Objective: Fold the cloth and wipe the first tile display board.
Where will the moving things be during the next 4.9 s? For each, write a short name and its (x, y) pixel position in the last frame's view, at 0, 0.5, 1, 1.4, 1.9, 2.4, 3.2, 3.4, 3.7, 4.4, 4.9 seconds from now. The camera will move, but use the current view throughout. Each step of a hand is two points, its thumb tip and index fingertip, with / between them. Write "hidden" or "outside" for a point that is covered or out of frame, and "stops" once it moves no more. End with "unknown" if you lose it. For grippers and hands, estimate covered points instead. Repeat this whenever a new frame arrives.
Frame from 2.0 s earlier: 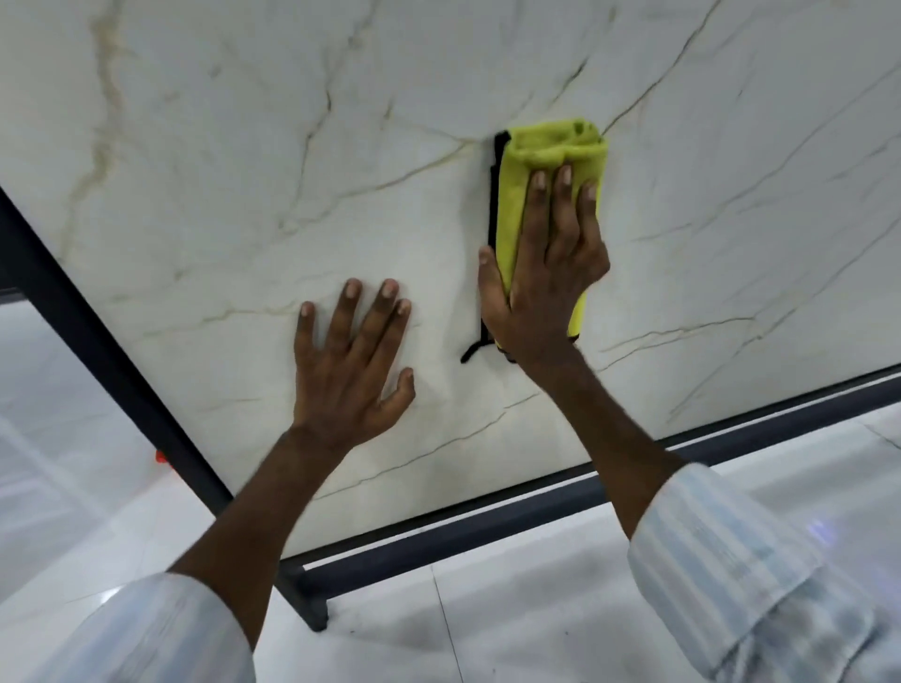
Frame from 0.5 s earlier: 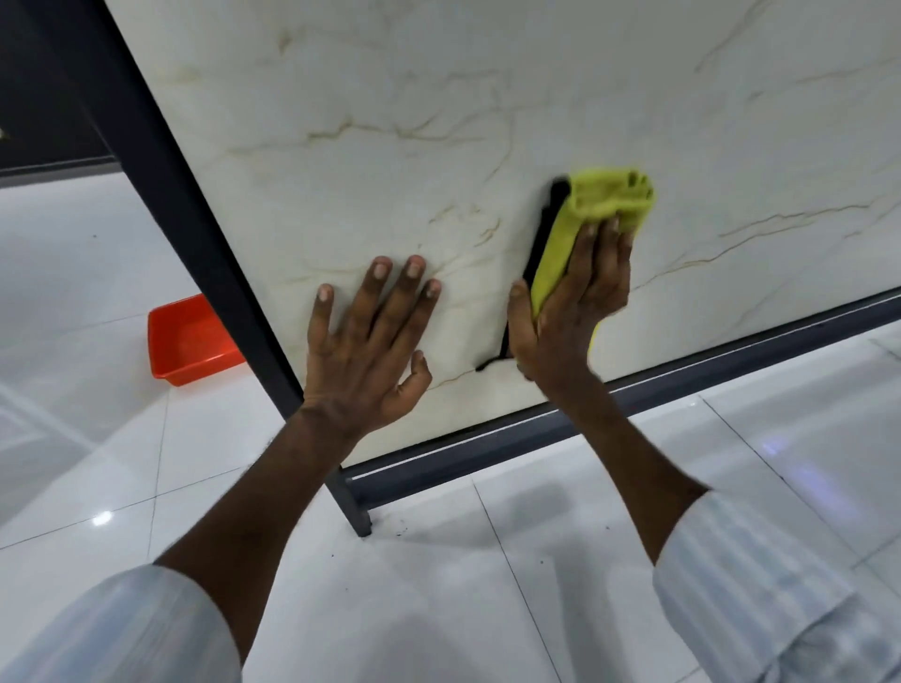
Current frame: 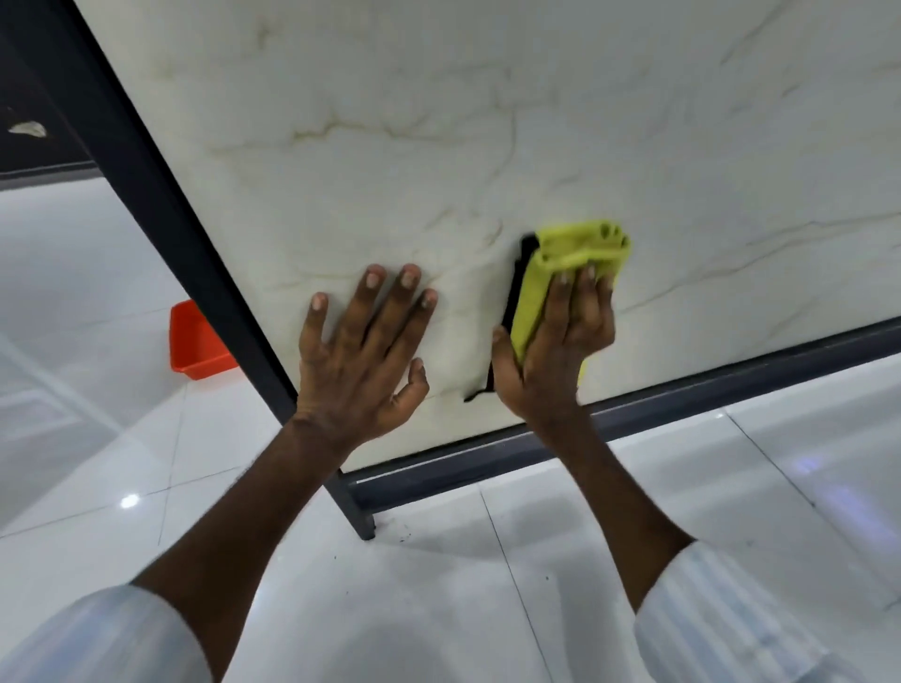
yellow cloth with black trim: (556, 303) (500, 409) (559, 207) outside outside hidden hidden hidden hidden outside (412, 364)
left hand: (411, 349)/(420, 283) (413, 350)/(423, 286) (426, 327)/(438, 238) outside unknown
right hand: (501, 315)/(563, 256) (457, 411)/(495, 384) (487, 245)/(553, 161) outside outside unknown

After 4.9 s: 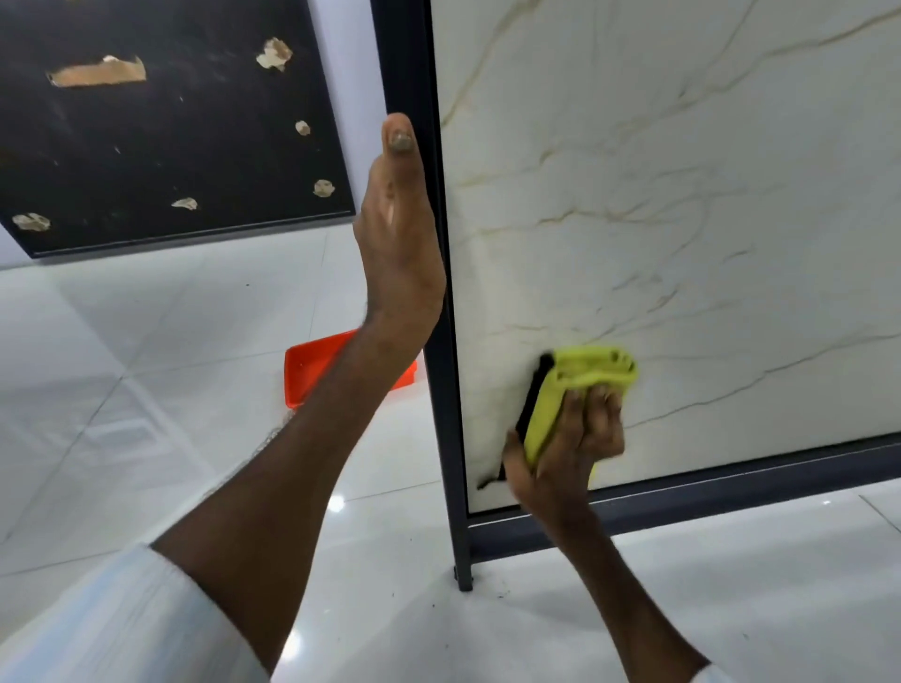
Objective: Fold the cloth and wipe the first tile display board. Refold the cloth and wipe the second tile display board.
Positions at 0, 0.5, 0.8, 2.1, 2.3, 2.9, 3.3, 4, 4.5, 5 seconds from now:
yellow cloth with black trim: (570, 408) (522, 497) (515, 404) outside outside hidden hidden outside outside hidden
right hand: (514, 422)/(570, 376) (483, 500)/(515, 470) (464, 437)/(499, 371) unknown

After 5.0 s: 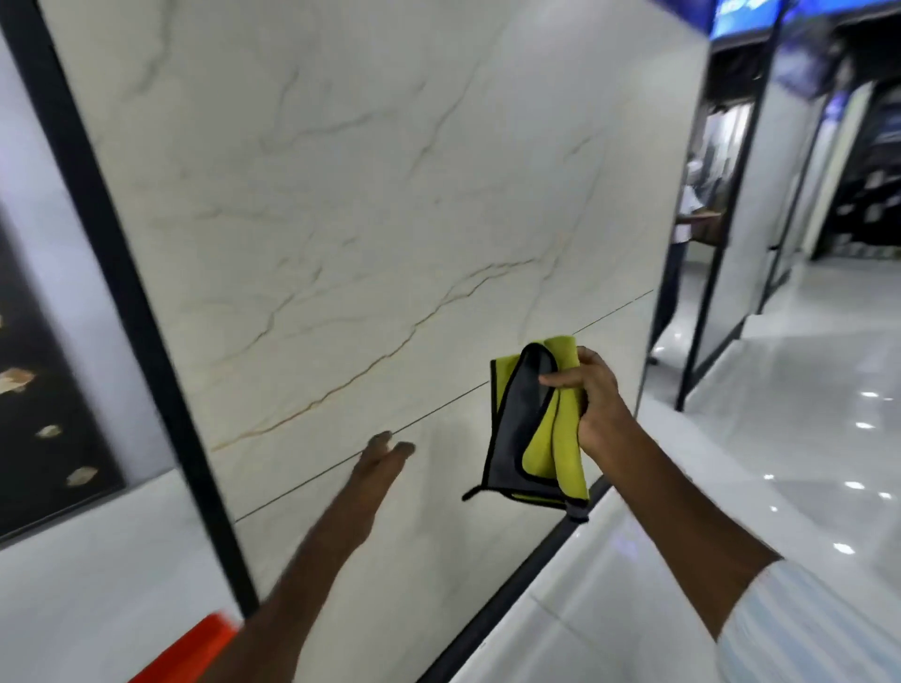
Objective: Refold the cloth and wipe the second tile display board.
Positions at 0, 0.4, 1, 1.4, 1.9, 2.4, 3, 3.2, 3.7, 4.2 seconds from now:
yellow cloth with black trim: (536, 427) (784, 423) outside (893, 359) outside outside outside outside outside (874, 218)
left hand: (416, 439)/(398, 431) (737, 374)/(735, 389) outside outside outside/(889, 271) outside outside outside (891, 214)/(885, 218) (860, 203)/(858, 204)
right hand: (540, 389)/(557, 355) (816, 375)/(790, 333) outside outside outside outside outside outside outside (897, 208)/(897, 207)

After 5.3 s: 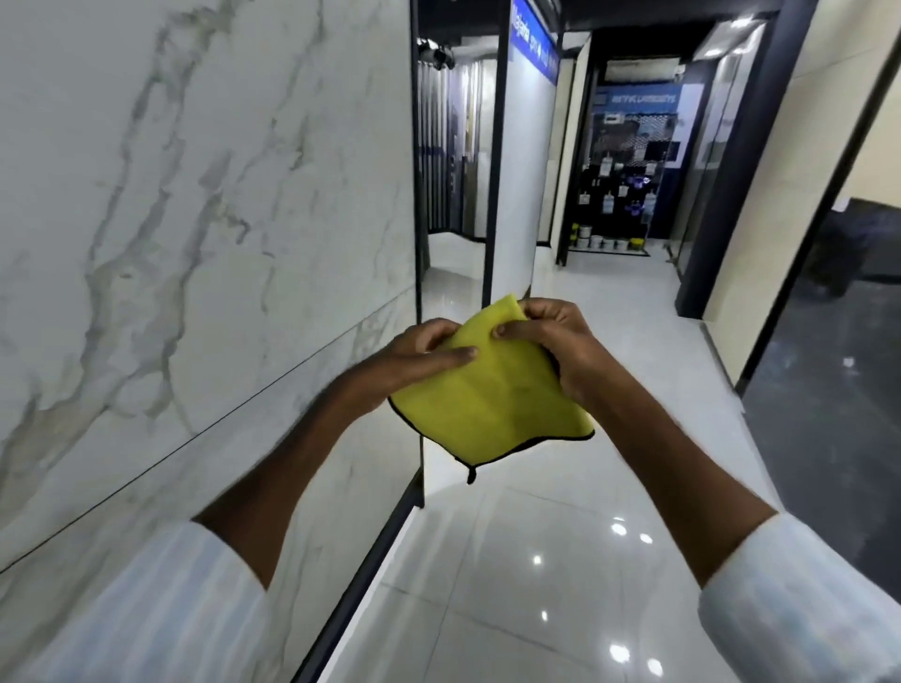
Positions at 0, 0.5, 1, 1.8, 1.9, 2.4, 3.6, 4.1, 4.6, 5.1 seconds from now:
yellow cloth with black trim: (490, 387) (484, 294) (480, 261) (442, 189) (451, 201) (457, 217) (421, 113) (401, 101) (402, 25) (403, 25)
left hand: (479, 352)/(468, 342) (489, 269)/(474, 271) (433, 254)/(460, 261) (427, 202)/(425, 198) (423, 190)/(422, 190) (437, 181)/(435, 173) (431, 87)/(410, 80) (375, 77)/(369, 33) stops
right hand: (500, 331)/(499, 320) (505, 295)/(518, 270) (494, 249)/(488, 252) (464, 202)/(463, 184) (466, 195)/(464, 178) (473, 203)/(442, 193) (412, 136)/(411, 102) (389, 97)/(390, 70) (389, 10)/outside (388, 21)/outside

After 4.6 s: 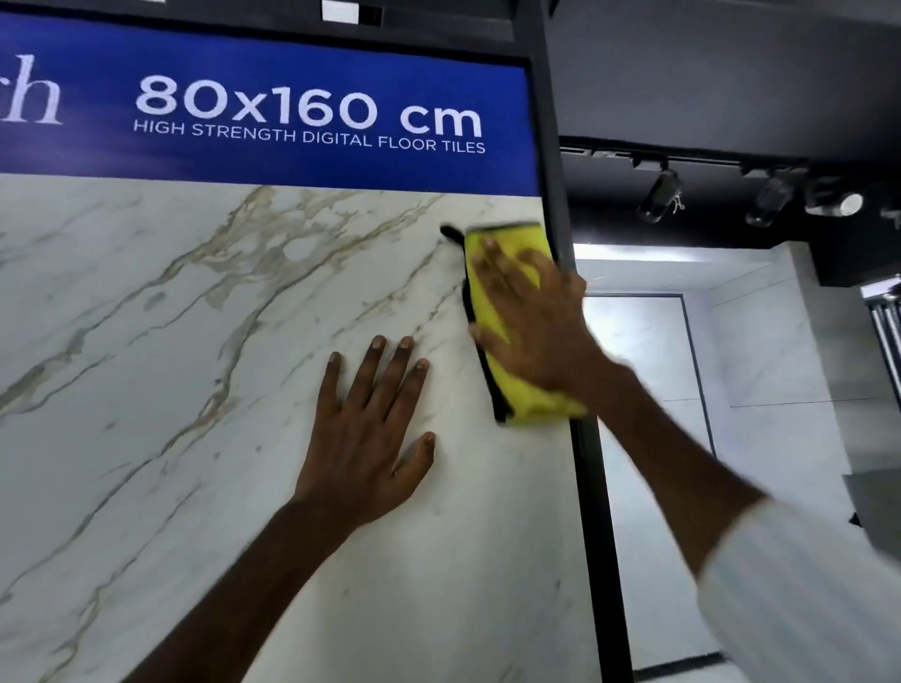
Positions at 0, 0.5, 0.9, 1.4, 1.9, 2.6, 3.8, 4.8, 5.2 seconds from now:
yellow cloth with black trim: (521, 321) (520, 321) (521, 293) (532, 425) (554, 601) outside outside (471, 319) (434, 231)
left hand: (425, 428)/(412, 358) (426, 428)/(413, 358) (425, 430)/(412, 364) (456, 642)/(436, 546) (446, 675)/(433, 589) outside/(423, 680) (355, 647)/(342, 562) (352, 447)/(336, 369) (352, 448)/(338, 368)
right hand: (472, 311)/(480, 245) (468, 328)/(485, 262) (471, 300)/(489, 236) (485, 446)/(507, 377) (494, 613)/(520, 535) outside (434, 659)/(462, 571) (420, 338)/(441, 269) (382, 236)/(402, 174)

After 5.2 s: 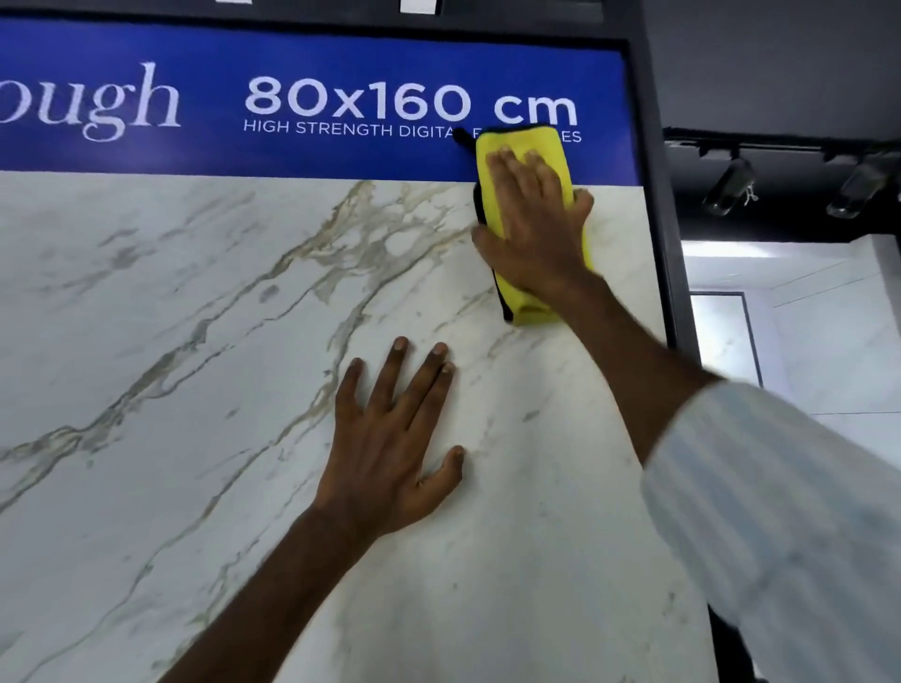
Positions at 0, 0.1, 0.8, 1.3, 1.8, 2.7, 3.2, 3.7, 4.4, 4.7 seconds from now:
yellow cloth with black trim: (531, 223) (525, 209) (500, 320) (493, 464) outside outside outside outside (369, 435) (347, 230)
left hand: (452, 444)/(437, 362) (453, 440)/(436, 361) (387, 556)/(376, 471) (386, 558)/(375, 473) outside/(356, 666) outside outside (239, 656)/(244, 553) (219, 436)/(219, 362) (226, 439)/(224, 363)
right hand: (479, 229)/(497, 165) (475, 216)/(493, 150) (444, 360)/(461, 279) (441, 481)/(465, 400) outside outside/(443, 669) outside outside (313, 428)/(334, 346) (288, 240)/(316, 166)

